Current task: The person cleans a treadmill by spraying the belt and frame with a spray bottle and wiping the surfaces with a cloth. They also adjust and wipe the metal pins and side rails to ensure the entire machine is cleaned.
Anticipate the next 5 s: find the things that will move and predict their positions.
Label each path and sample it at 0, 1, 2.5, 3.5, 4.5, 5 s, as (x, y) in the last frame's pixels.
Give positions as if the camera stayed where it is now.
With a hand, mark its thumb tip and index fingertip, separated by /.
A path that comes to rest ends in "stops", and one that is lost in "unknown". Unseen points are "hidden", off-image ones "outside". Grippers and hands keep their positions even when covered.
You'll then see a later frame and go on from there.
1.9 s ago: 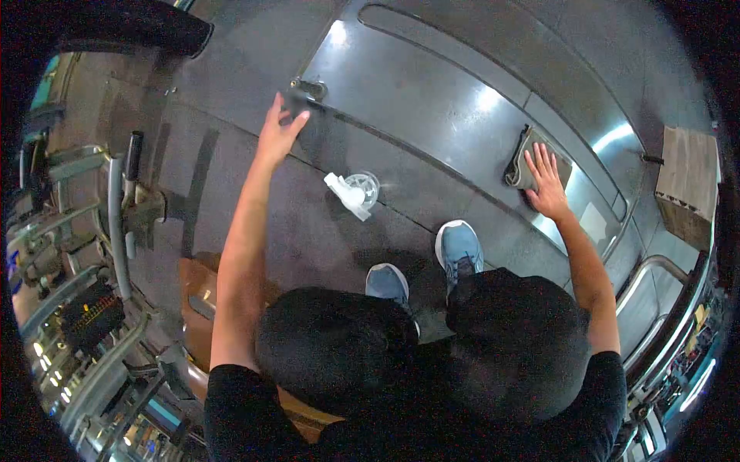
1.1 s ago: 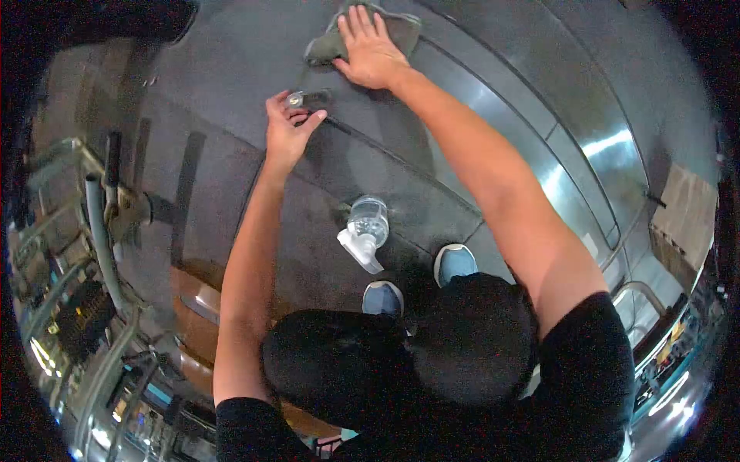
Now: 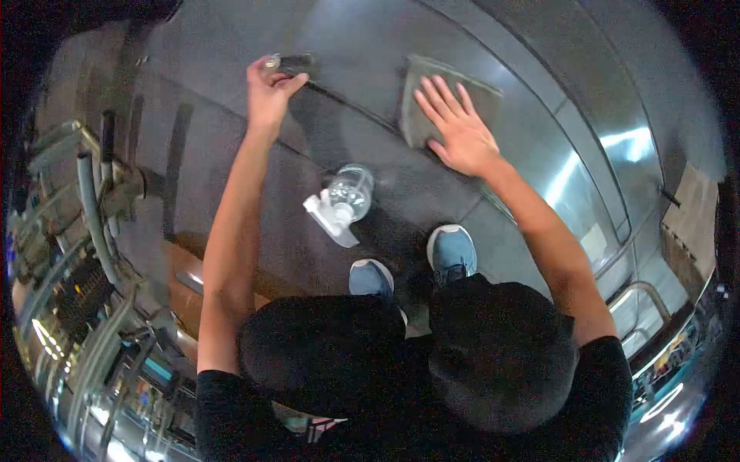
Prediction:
grey-green cleaning cloth: (449, 102) (555, 212) (518, 103) (484, 115) (544, 227) (384, 88)
left hand: (305, 76)/(271, 64) (302, 72)/(268, 57) (300, 74)/(270, 57) (299, 79)/(269, 64) (296, 74)/(266, 60) (285, 76)/(271, 58)
right hand: (428, 143)/(418, 92) (539, 235)/(548, 199) (494, 126)/(498, 82) (455, 144)/(457, 97) (532, 256)/(531, 225) (371, 125)/(357, 93)

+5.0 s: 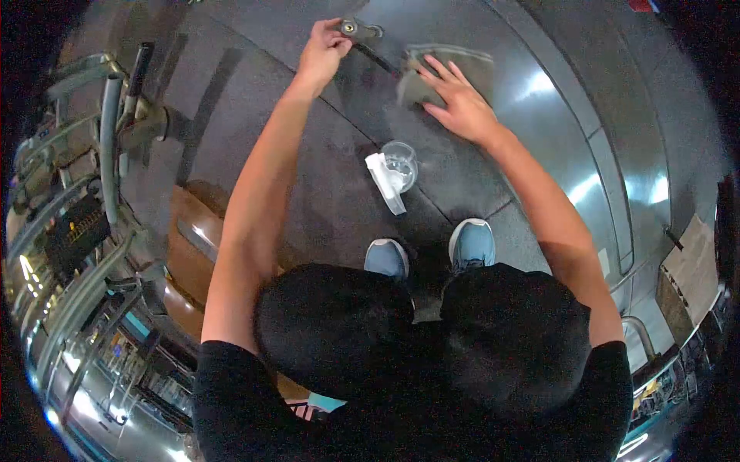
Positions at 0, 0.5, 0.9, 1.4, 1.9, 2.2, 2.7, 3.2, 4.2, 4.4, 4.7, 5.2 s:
grey-green cleaning cloth: (446, 76) (492, 133) (563, 239) (452, 25) outside (393, 15) outside outside outside outside outside outside
right hand: (426, 107)/(419, 74) (472, 164)/(473, 125) (541, 263)/(553, 228) (417, 53)/(413, 12) (416, 0)/outside (370, 30)/(368, 21) outside (351, 24)/(337, 17) (356, 19)/(345, 14) outside outside outside

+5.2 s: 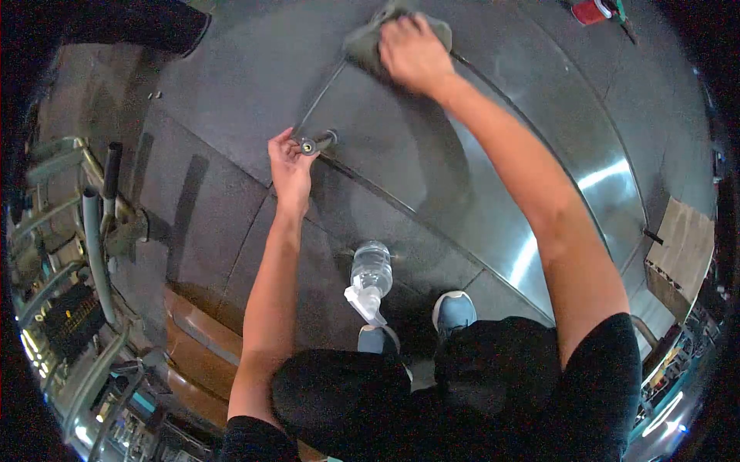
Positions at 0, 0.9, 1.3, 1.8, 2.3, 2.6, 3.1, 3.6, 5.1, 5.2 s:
grey-green cleaning cloth: (395, 42) (468, 58) (524, 113) (420, 25) (426, 97) (487, 221) (382, 144) (414, 144) (479, 195) (479, 192)
clear spray bottle with white trigger: (371, 274) (371, 274) (371, 274) (371, 274) (371, 274) (371, 274) (371, 274) (371, 274) (347, 242) (346, 251)
left hand: (316, 147)/(292, 128) (314, 150)/(292, 132) (316, 158)/(293, 132) (317, 154)/(296, 130) (317, 149)/(293, 128) (316, 148)/(294, 128) (312, 143)/(293, 126) (322, 232)/(290, 180) (352, 233)/(341, 216) (349, 249)/(338, 228)
right hand: (383, 50)/(390, 36) (454, 58)/(458, 47) (515, 111)/(518, 97) (382, 21)/outside (412, 124)/(404, 99) (476, 250)/(469, 226) (373, 154)/(366, 136) (443, 139)/(423, 133) (508, 194)/(487, 182) (505, 190)/(485, 179)

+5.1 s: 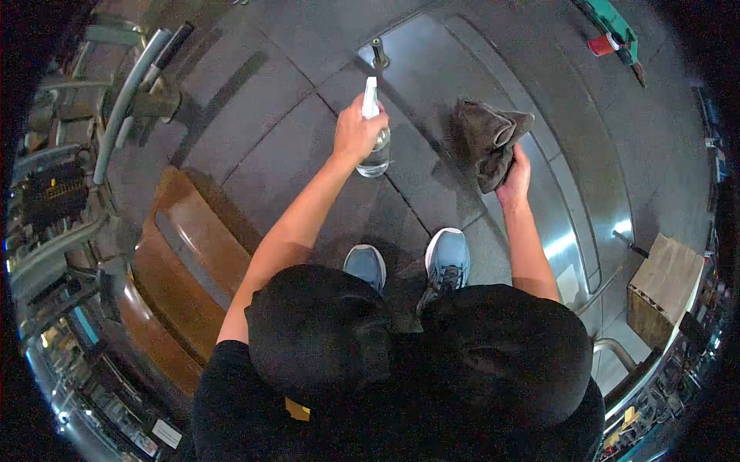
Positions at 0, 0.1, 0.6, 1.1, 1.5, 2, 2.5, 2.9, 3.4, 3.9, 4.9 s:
grey-green cleaning cloth: (490, 139) (491, 135) (379, 47) (379, 62) (379, 57) (382, 59) (377, 60) (380, 61) (379, 64) (374, 55) (383, 63)
clear spray bottle with white trigger: (372, 141) (370, 143) (373, 172) stops
left hand: (384, 121)/(378, 110) (380, 129)/(375, 113) (338, 158)/(347, 118) (356, 67)/(355, 57) (358, 66)/(357, 53) (357, 64)/(357, 54) (354, 66)/(356, 60) (351, 69)/(358, 58) stops
right hand: (515, 141)/(498, 130) (513, 136)/(497, 126) (384, 52)/(383, 40) (394, 63)/(381, 51) (383, 62)/(383, 46) (383, 71)/(385, 52) (379, 66)/(391, 55) (390, 51)/(372, 38) (396, 61)/(376, 53) (370, 59)/(381, 43) (393, 63)/(377, 52)

